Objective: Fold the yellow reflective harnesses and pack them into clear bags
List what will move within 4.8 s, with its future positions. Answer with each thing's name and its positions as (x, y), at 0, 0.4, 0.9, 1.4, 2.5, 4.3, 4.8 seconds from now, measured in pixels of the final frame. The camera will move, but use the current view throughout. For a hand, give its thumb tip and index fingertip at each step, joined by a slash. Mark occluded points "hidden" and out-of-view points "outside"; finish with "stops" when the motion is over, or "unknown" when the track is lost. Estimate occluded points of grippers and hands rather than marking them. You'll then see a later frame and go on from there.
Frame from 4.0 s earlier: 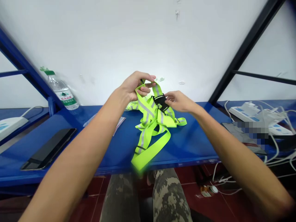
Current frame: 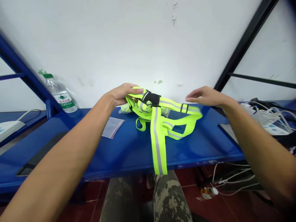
yellow reflective harness with black buckle: (160, 116) (171, 118) (167, 110) (165, 56) (159, 128) (162, 124) (165, 128)
left hand: (146, 93)/(143, 96) (142, 101)/(134, 101) (128, 89)/(123, 92) unknown
right hand: (183, 102)/(185, 102) (177, 103)/(185, 103) (211, 98)/(213, 96) (216, 62)/(215, 60) (162, 113)/(165, 116) unknown

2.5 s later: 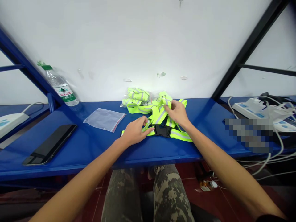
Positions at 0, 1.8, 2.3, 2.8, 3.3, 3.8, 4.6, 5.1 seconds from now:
yellow reflective harness with black buckle: (161, 122) (164, 118) (167, 122) (166, 121) (165, 118) (164, 124) (151, 122) (152, 122)
left hand: (154, 128)/(149, 123) (161, 128)/(164, 118) (169, 143)/(170, 130) (167, 137)/(168, 132) (158, 135)/(159, 129) (163, 146)/(159, 142) (156, 143)/(156, 137) (160, 145)/(157, 136)

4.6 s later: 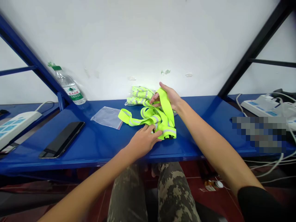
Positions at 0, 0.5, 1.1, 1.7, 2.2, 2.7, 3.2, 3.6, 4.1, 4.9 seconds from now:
left hand: (161, 140)/(161, 135) (165, 142)/(162, 134) (164, 138)/(162, 135) (161, 136)/(158, 131) (160, 133)/(155, 131) (158, 123)/(153, 127) (156, 125)/(156, 120) (158, 127)/(156, 127) (159, 125)/(154, 128) (160, 114)/(154, 124)
right hand: (158, 80)/(156, 96) (153, 92)/(162, 96) (171, 145)/(164, 132) (167, 141)/(161, 127) (163, 129)/(165, 132) (165, 126)/(164, 130) (163, 141)/(157, 127) (162, 142)/(156, 128) (162, 127)/(161, 129) (164, 130)/(162, 122)

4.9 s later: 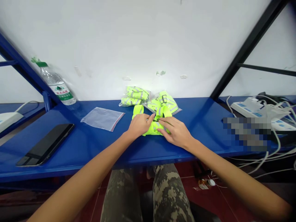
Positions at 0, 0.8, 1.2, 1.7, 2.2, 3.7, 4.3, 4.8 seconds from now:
yellow reflective harness with black buckle: (153, 122) (154, 120) (155, 123) (156, 124) (153, 123) (143, 112) (147, 112) (143, 113)
left hand: (155, 115)/(149, 126) (156, 127)/(152, 121) (152, 115)/(148, 118) (152, 113)/(149, 114) (151, 111)/(147, 116) (142, 104)/(140, 105) (144, 105)/(144, 104) (140, 105)/(141, 106)
right hand: (159, 131)/(157, 124) (157, 129)/(154, 121) (159, 119)/(158, 116) (166, 117)/(165, 113) (153, 126)/(159, 116) unknown

